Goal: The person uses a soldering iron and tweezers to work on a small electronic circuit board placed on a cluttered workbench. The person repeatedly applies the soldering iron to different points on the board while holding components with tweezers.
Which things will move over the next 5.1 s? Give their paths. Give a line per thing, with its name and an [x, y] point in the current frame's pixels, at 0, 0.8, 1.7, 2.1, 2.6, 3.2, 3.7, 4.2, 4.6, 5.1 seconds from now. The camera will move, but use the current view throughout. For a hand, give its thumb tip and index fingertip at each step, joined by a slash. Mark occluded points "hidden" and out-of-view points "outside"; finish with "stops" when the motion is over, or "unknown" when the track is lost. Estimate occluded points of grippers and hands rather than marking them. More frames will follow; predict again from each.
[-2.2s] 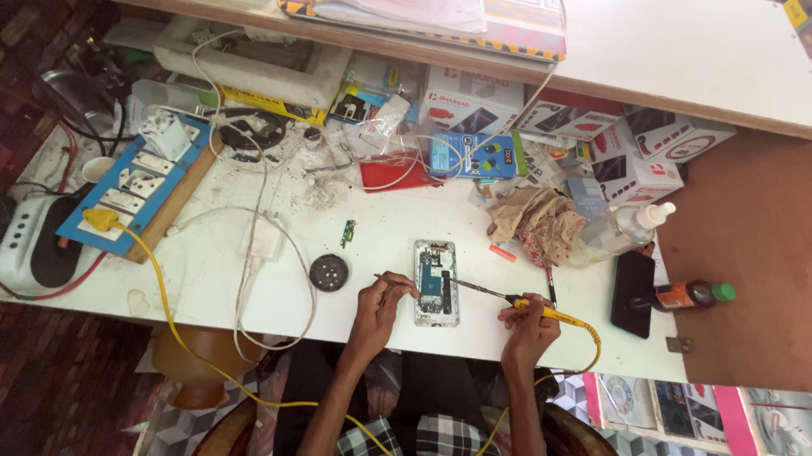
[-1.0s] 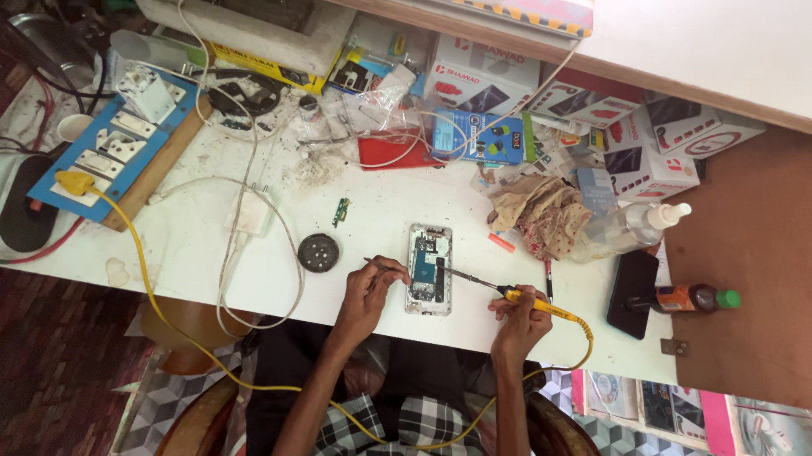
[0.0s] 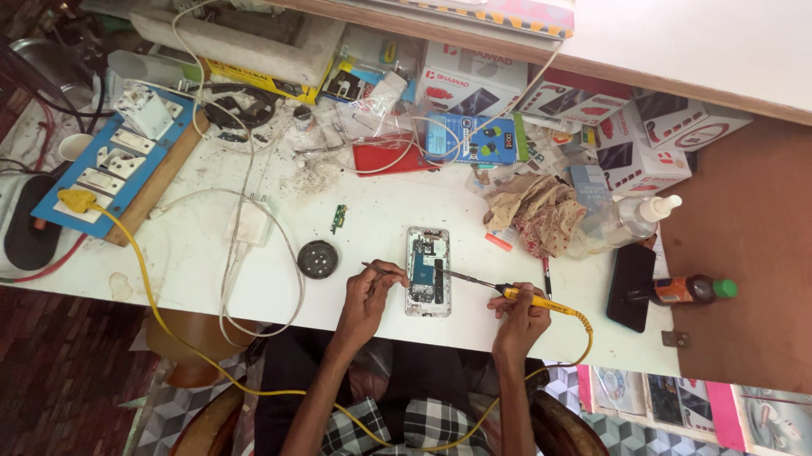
right hand: [530, 285]/[514, 288] [530, 286]/[516, 288] [529, 283]/[515, 285] [529, 285]/[515, 287] [542, 295]/[525, 301] [534, 291]/[519, 295] stops

